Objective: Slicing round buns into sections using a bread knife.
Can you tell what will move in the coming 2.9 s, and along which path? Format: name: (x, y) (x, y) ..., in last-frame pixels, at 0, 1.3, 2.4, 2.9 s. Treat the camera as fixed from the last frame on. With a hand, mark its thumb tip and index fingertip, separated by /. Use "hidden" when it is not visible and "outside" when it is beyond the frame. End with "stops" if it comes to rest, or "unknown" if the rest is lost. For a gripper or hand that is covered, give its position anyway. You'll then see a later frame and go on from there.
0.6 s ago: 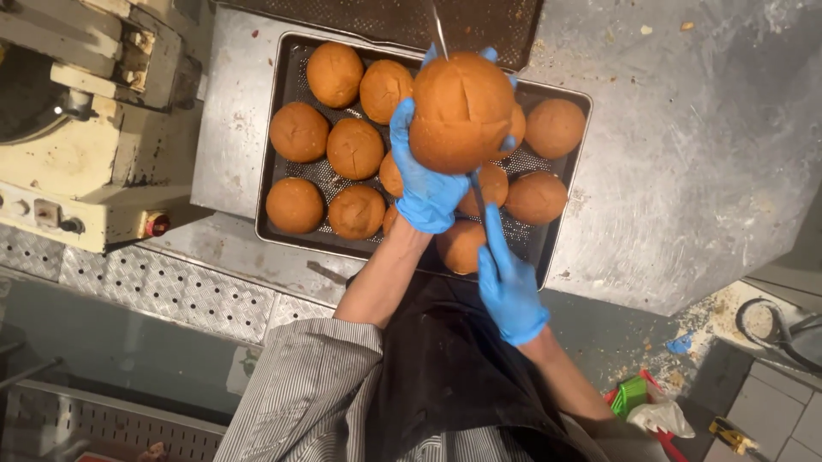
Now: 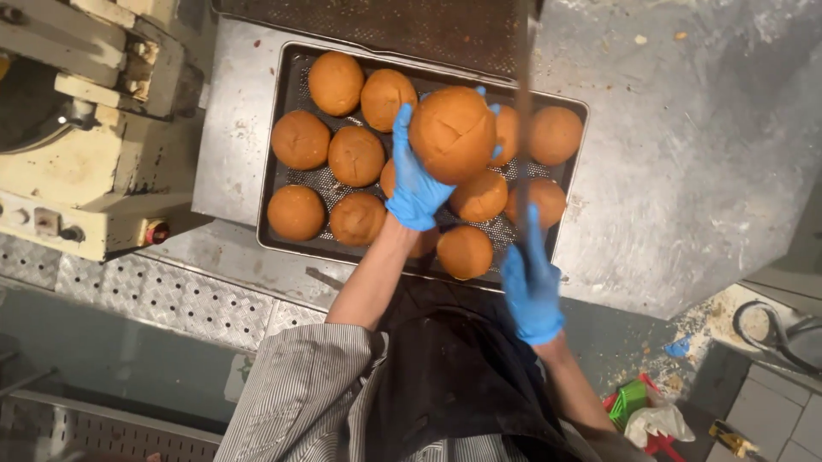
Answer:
round brown bun: (453, 133) (446, 129) (471, 117) (480, 100)
long bread knife: (524, 128) (452, 87) (470, 75) (497, 195)
left hand: (400, 107)/(450, 90) (388, 109)/(434, 79) (411, 97)/(466, 75) (430, 75)/(469, 44)
right hand: (516, 248)/(538, 206) (468, 222)/(479, 174) (475, 228)/(490, 184) (528, 314)/(538, 286)

